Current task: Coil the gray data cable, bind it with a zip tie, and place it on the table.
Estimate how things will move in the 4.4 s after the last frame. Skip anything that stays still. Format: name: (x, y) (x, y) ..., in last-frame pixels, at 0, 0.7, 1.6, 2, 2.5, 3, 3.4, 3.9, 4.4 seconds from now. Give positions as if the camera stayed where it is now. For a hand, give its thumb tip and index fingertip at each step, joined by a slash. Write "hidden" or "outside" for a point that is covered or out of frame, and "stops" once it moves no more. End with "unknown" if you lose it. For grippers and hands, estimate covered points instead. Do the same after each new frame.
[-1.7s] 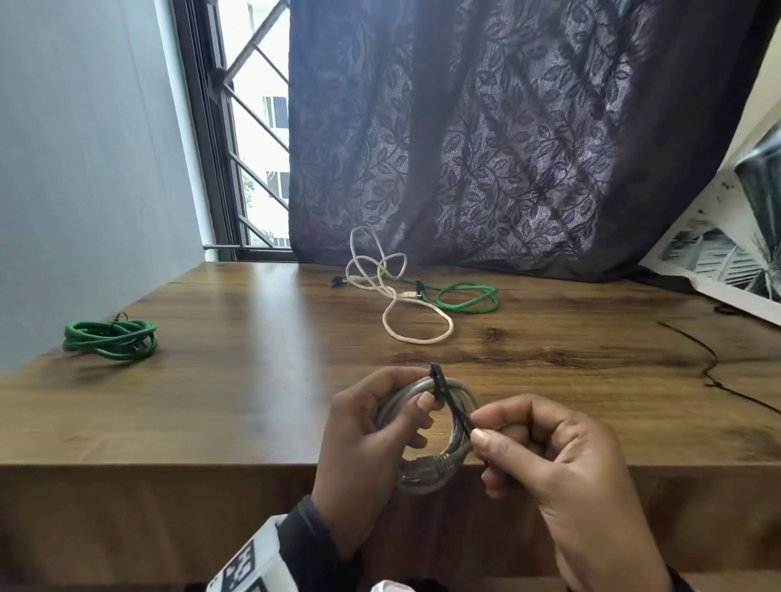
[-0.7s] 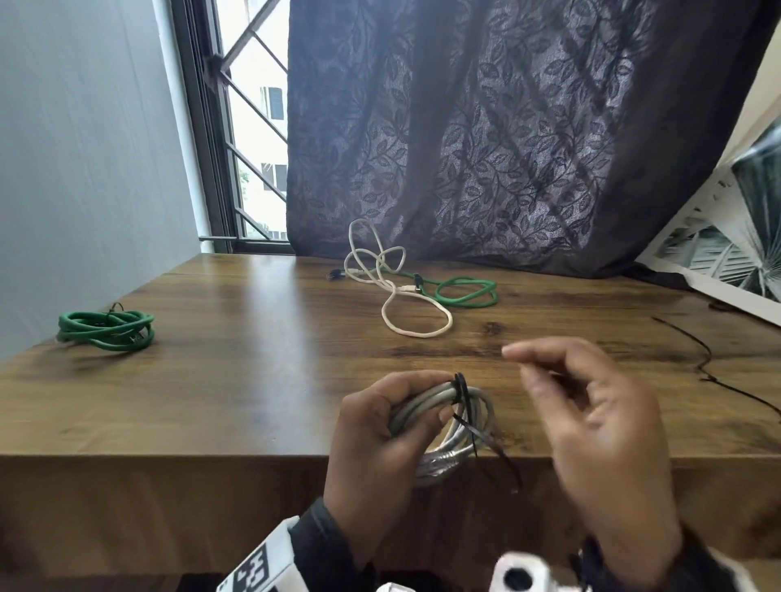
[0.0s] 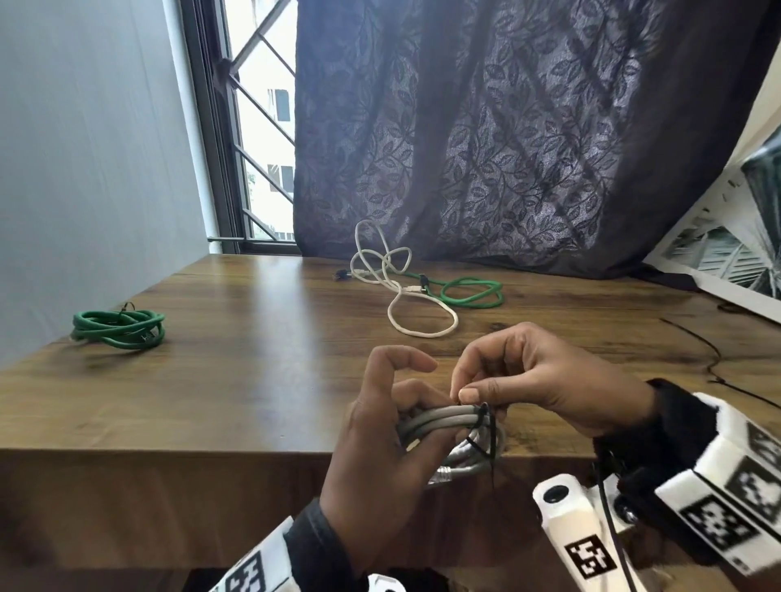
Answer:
gray data cable: (454, 442) (457, 445) (433, 447) (430, 450) (424, 451) (419, 435) (406, 433) (415, 439) (430, 457)
black zip tie: (488, 424) (473, 413) (450, 398) (445, 410) (436, 404) (423, 388) (421, 381) (419, 390) (440, 390)
left hand: (470, 434)/(438, 373) (470, 433)/(461, 398) (431, 404)/(440, 379) (433, 410)/(443, 402) (428, 414)/(443, 382) (412, 402)/(426, 377) (402, 401)/(414, 374) (406, 403)/(417, 379) (421, 413)/(434, 395)
right hand: (458, 400)/(454, 401) (450, 393)/(440, 395) (497, 406)/(497, 430) (470, 474)/(467, 460) (438, 437)/(451, 439) (437, 444)/(438, 450) (425, 441)/(413, 427) (429, 439)/(427, 431) (468, 414)/(473, 399)

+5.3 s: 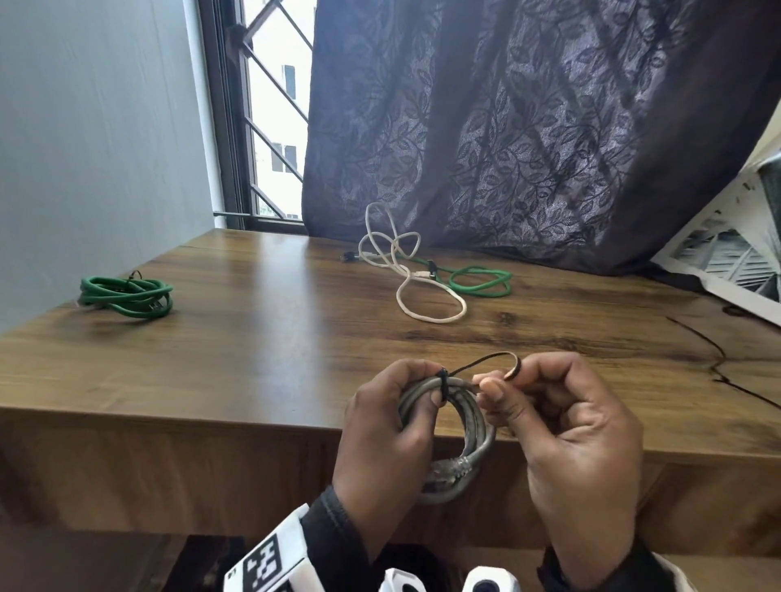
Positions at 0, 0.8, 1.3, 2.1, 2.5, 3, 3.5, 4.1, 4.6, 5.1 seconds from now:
gray data cable: (448, 438) (450, 438) (449, 441) (461, 431) (450, 425) (451, 423) (429, 402) (287, 365) (212, 272) (189, 274)
black zip tie: (466, 369) (465, 372) (467, 372) (458, 352) (447, 352) (450, 353) (416, 356) (275, 316) (199, 247) (173, 265)
left hand: (443, 390)/(456, 380) (445, 392)/(459, 374) (450, 401)/(464, 376) (461, 391)/(462, 360) (433, 379)/(452, 363) (446, 389)/(457, 355) (416, 366)/(427, 347) (263, 337)/(271, 328) (149, 317)/(156, 310) (145, 355)/(142, 334)
right hand: (483, 377)/(503, 382) (494, 381)/(509, 397) (477, 397)/(490, 408) (464, 383)/(453, 366) (447, 403)/(459, 379) (414, 406)/(429, 419) (396, 451)/(407, 457) (331, 350)/(324, 339) (247, 261)/(242, 262) (214, 261)/(222, 261)

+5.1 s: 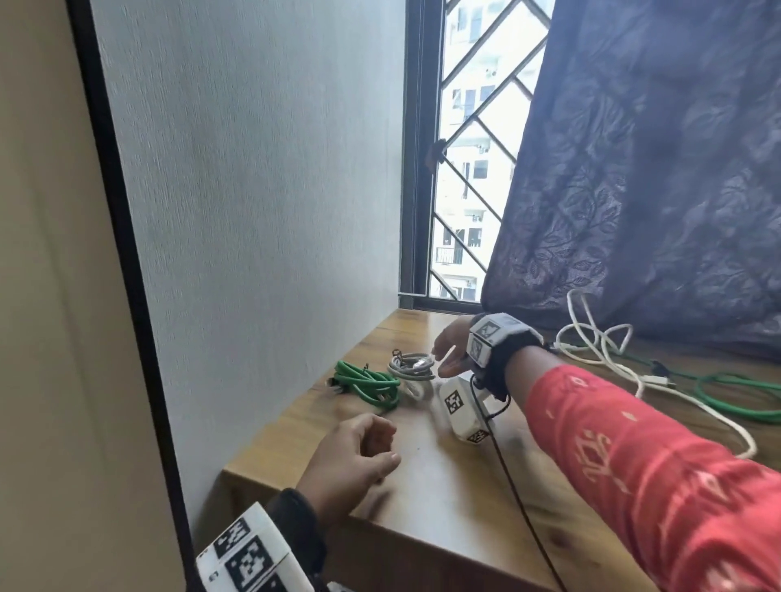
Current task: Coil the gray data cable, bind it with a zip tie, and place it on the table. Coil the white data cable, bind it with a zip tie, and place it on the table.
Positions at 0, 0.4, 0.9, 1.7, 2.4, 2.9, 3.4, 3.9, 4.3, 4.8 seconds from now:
white data cable: (616, 360) (616, 360) (639, 392) (637, 463) (586, 448) (526, 332) (676, 294) outside outside outside
left hand: (396, 456)/(400, 436) (410, 462)/(418, 449) (692, 452)/(667, 445) outside/(768, 577) (628, 405)/(621, 380) (639, 319)/(671, 306) (777, 304)/outside outside outside outside
right hand: (435, 355)/(436, 353) (639, 399)/(648, 413) outside/(744, 494) (745, 423)/(682, 416) (725, 427)/(720, 403) outside outside outside outside outside

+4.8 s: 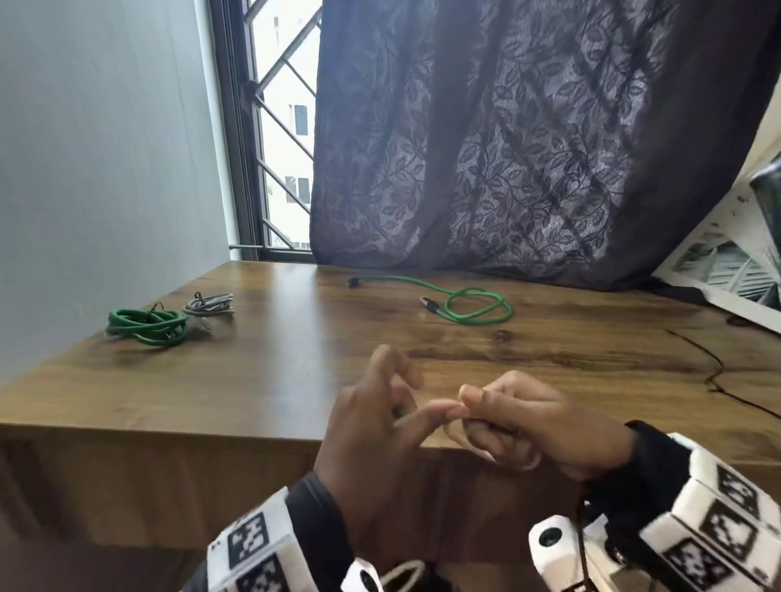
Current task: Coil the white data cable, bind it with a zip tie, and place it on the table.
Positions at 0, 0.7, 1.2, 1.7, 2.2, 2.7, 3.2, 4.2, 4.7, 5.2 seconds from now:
white data cable: (470, 439) (512, 338) (460, 414) (521, 419) (493, 395) (503, 320) (472, 371) (473, 482) (507, 317) (449, 351)
left hand: (458, 407)/(420, 399) (455, 510)/(482, 508) (415, 488)/(437, 465) (357, 422)/(359, 437) (441, 465)/(449, 395) (423, 519)/(452, 526) (389, 485)/(408, 452) (422, 501)/(438, 406) (426, 428)/(418, 436) (402, 427)/(382, 436)
right hand: (466, 382)/(498, 443) (496, 339)/(474, 347) (433, 472)/(481, 461) (526, 349)/(578, 395) (500, 332)/(551, 381) (542, 238)/(512, 274) (436, 414)/(471, 409) (454, 464)/(494, 490) (568, 252)/(548, 284) (408, 387)/(435, 392)

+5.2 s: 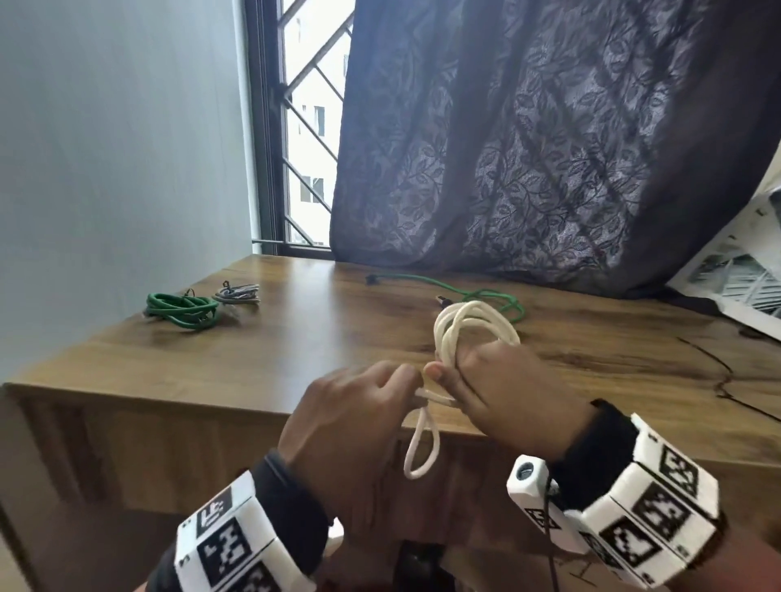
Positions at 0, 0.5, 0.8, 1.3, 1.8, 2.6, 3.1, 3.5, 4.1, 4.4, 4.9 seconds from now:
white data cable: (470, 338) (484, 416) (537, 347) (554, 330) (503, 353) (540, 367) (488, 391) (474, 402) (460, 471) (513, 381) (423, 490)
left hand: (424, 405)/(405, 414) (428, 397)/(390, 429) (390, 462)/(353, 496) (299, 446)/(312, 428) (430, 435)/(415, 405) (218, 441)/(242, 418) (446, 461)/(452, 450) (428, 496)/(413, 500) (404, 461)/(408, 473) (412, 556)/(426, 563) (413, 495)/(420, 483)
right hand: (433, 367)/(454, 377) (487, 347)/(501, 413) (556, 283)/(548, 317) (564, 272)/(547, 304) (535, 280)/(538, 353) (562, 291)/(553, 345) (549, 319)/(522, 389) (433, 430)/(441, 455) (461, 401)/(464, 452) (549, 313)/(512, 344) (420, 517)/(423, 547)

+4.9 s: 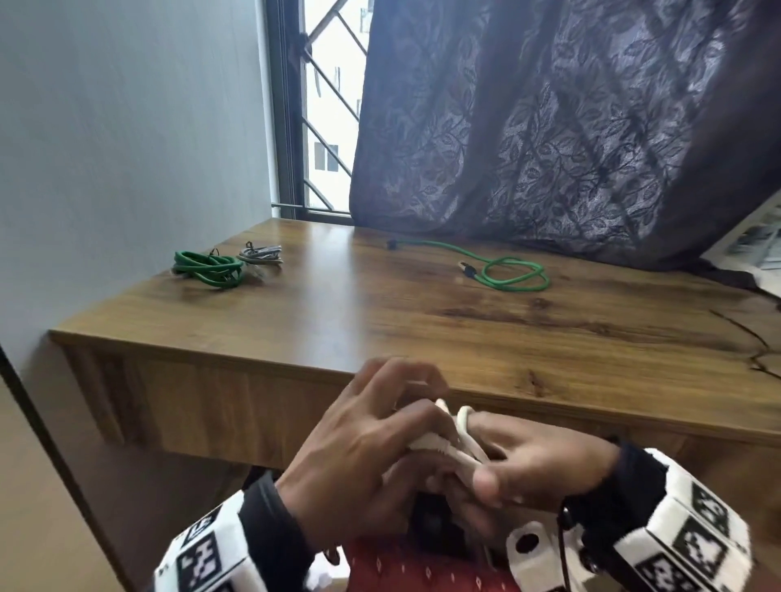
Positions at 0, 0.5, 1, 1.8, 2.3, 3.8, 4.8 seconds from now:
white data cable: (454, 439) (463, 476) (446, 442) (479, 440) (507, 402) (516, 364) (494, 373)
black zip tie: (752, 332) (752, 332) (752, 332) (752, 332) (752, 332) (756, 325) (522, 391)
left hand: (446, 444)/(450, 434) (452, 433)/(454, 405) (424, 374)/(427, 388) (470, 419)/(456, 401) (494, 374)/(479, 373) (521, 359)/(498, 355) (473, 349)/(468, 354)
right hand: (457, 461)/(450, 494) (440, 486)/(432, 497) (433, 427)/(430, 377) (478, 406)/(460, 377) (618, 366)/(541, 347) (771, 324)/(770, 324) (532, 407)/(543, 419)

